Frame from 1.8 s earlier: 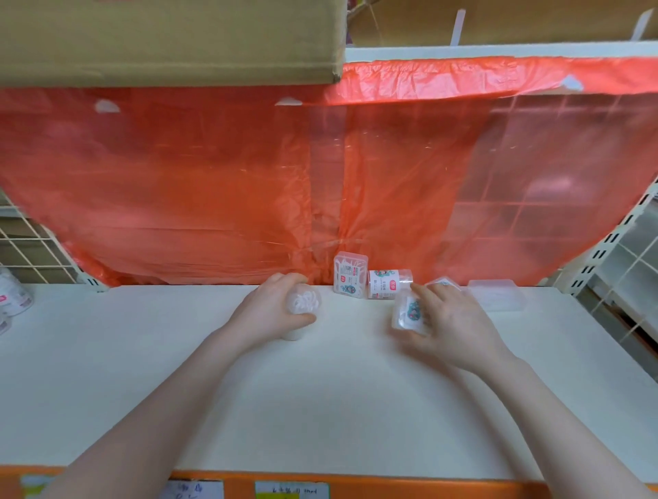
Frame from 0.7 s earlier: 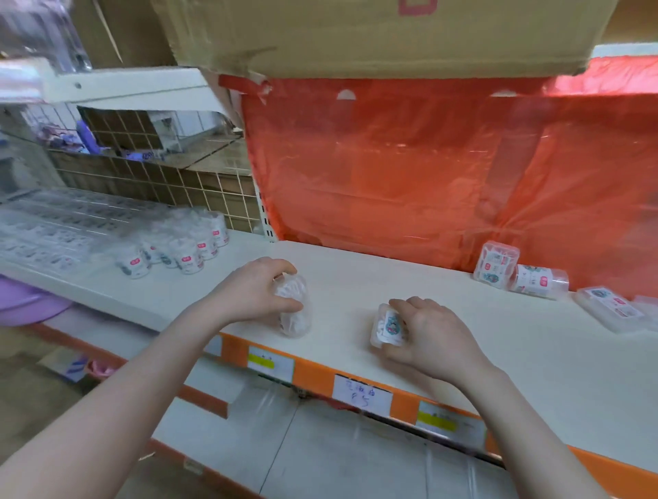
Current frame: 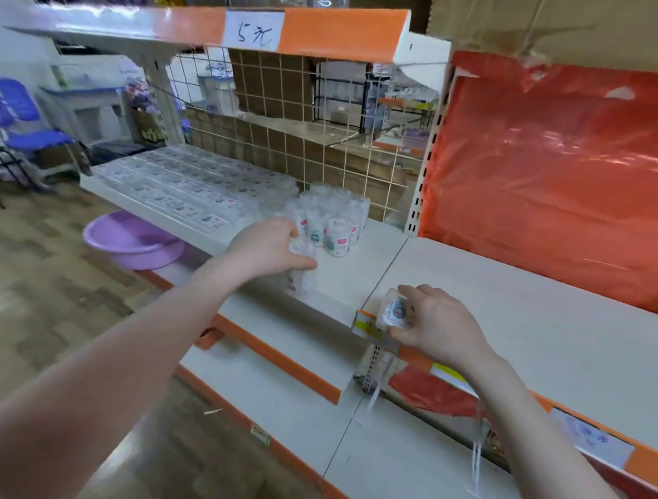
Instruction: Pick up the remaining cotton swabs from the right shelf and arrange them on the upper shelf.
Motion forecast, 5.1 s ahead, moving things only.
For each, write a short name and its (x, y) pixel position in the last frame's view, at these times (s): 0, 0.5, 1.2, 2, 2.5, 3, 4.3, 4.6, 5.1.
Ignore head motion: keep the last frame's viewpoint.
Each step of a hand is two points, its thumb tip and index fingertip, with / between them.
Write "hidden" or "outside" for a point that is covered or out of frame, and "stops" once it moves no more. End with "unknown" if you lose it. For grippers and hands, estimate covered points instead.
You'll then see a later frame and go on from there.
round clear cotton swab jar: (301, 265) (305, 242) (307, 249) (304, 247) (307, 248) (307, 243) (302, 240) stops
flat labelled cotton swab box: (397, 311) (360, 267) (358, 269) (349, 276) (347, 276) (340, 269) (338, 265) (332, 259) (246, 248)
left hand: (317, 260)/(296, 231) (322, 229)/(304, 211) (302, 252)/(328, 229) (308, 242)/(320, 221) (300, 241)/(326, 224) (306, 239)/(316, 218) (300, 230)/(319, 214) (280, 241)/(293, 218) (180, 235)/(189, 203)
right hand: (384, 322)/(396, 289) (351, 276)/(361, 250) (348, 276)/(361, 251) (337, 279)/(354, 258) (335, 279)/(351, 255) (328, 272)/(346, 254) (328, 269)/(341, 250) (323, 263)/(338, 251) (232, 250)/(256, 236)

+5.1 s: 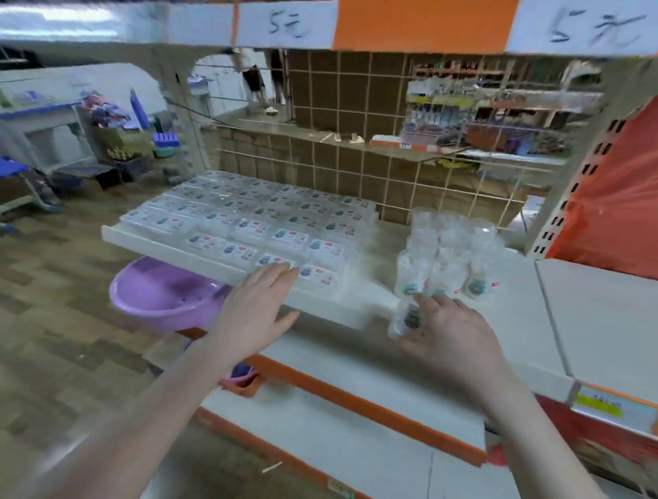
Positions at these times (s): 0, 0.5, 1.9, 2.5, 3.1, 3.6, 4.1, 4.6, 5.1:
flat labelled cotton swab box: (409, 320) (288, 282) (191, 232) (195, 234) hidden hidden hidden hidden hidden
left hand: (300, 309)/(300, 262) (195, 281)/(195, 236) (159, 251)/(171, 211) (159, 244)/(169, 206) (202, 251)/(217, 212) (397, 350)/(417, 286) outside outside outside
right hand: (395, 327)/(411, 299) (273, 288)/(291, 257) (173, 238)/(199, 212) (187, 239)/(205, 221) (261, 294)/(282, 278) (484, 460)/(537, 447) outside outside outside

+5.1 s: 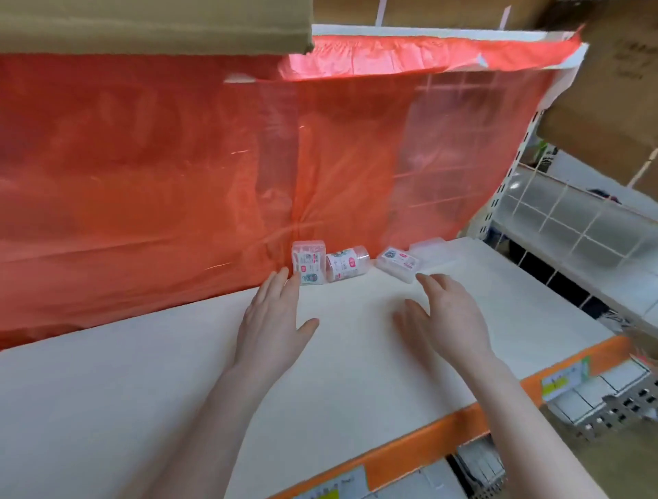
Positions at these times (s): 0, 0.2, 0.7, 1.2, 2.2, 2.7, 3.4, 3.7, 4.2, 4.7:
flat labelled cotton swab box: (308, 262) (308, 262) (312, 264) (307, 271) (273, 337) (280, 349) (282, 347) (261, 369) outside hidden
flat labelled cotton swab box: (399, 263) (399, 263) (385, 260) (386, 268) (367, 308) (365, 309) (364, 307) (356, 323) (225, 414) outside
left hand: (315, 309)/(295, 261) (326, 294)/(305, 251) (321, 268)/(316, 233) (308, 254)/(310, 237) (264, 326)/(255, 317) (270, 349)/(256, 334) (296, 358)/(286, 308) (275, 379)/(261, 331) outside/(40, 478) unknown
right hand: (410, 299)/(421, 277) (411, 278)/(415, 257) (389, 268)/(390, 255) (401, 275)/(392, 267) (380, 320)/(359, 304) (378, 322)/(357, 306) (368, 316)/(369, 288) (362, 333)/(362, 305) (219, 451)/(217, 384) outside

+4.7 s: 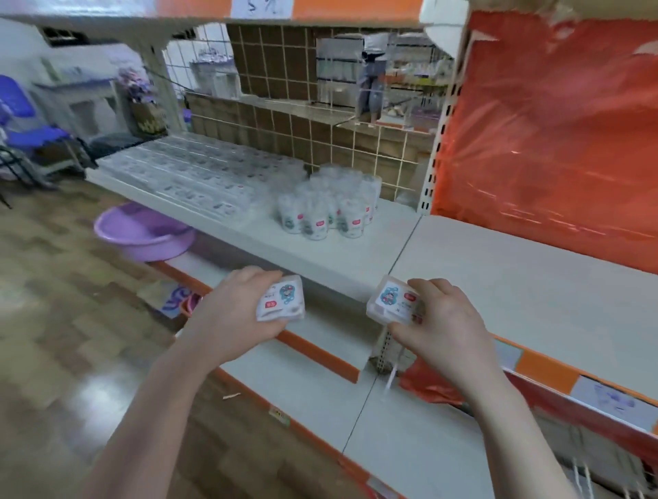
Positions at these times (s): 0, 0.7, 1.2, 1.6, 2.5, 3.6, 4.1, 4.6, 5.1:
flat labelled cotton swab box: (279, 299) (129, 206) (117, 170) (120, 153) (156, 160) (184, 173) (183, 174) (173, 176) (182, 177)
flat labelled cotton swab box: (396, 302) (201, 197) (166, 176) (151, 173) stops
left hand: (290, 316)/(284, 267) (133, 214)/(129, 178) (114, 180)/(116, 152) (117, 163)/(124, 138) (151, 166)/(164, 144) (165, 178)/(207, 161) (171, 183)/(204, 165) (158, 179)/(195, 162) (172, 181)/(202, 168)
right hand: (392, 323)/(400, 282) (209, 213)/(222, 192) (174, 192)/(188, 177) (160, 187)/(174, 172) (192, 178)/(202, 174) (231, 185)/(241, 183) stops

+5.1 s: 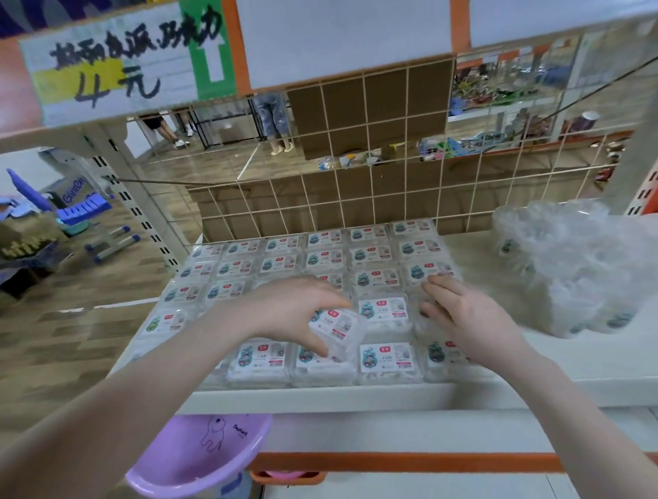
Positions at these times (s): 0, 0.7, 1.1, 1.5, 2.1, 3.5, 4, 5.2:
flat labelled cotton swab box: (336, 329) (400, 341) (399, 349) (385, 350) (385, 350) hidden hidden hidden
left hand: (335, 348)/(357, 297) (424, 368)/(406, 308) (415, 365)/(403, 323) (402, 369)/(394, 326) (549, 389)/(540, 315) outside outside outside
right hand: (426, 307)/(426, 288) (484, 316)/(491, 293) (493, 323)/(497, 301) (507, 354)/(515, 326) outside outside outside outside

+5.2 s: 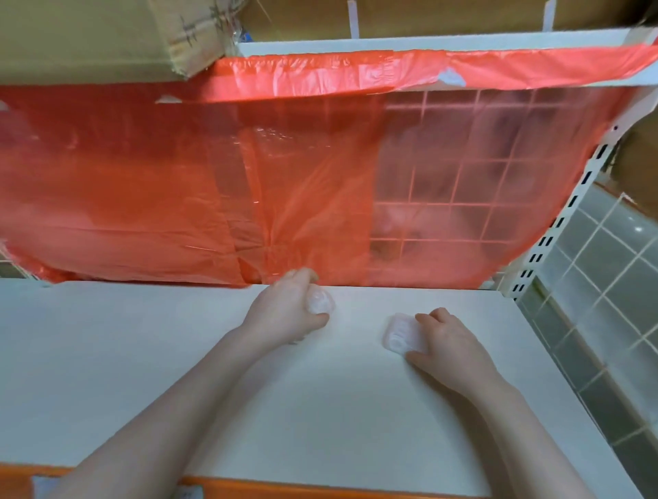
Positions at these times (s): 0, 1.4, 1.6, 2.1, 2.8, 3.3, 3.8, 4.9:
round clear cotton swab jar: (317, 302) outside outside outside outside outside outside outside
plain translucent cotton swab box: (405, 334) outside outside outside outside outside outside outside
left hand: (324, 311)/(318, 275) outside outside outside outside outside outside outside
right hand: (409, 346)/(415, 325) outside outside outside outside outside outside outside

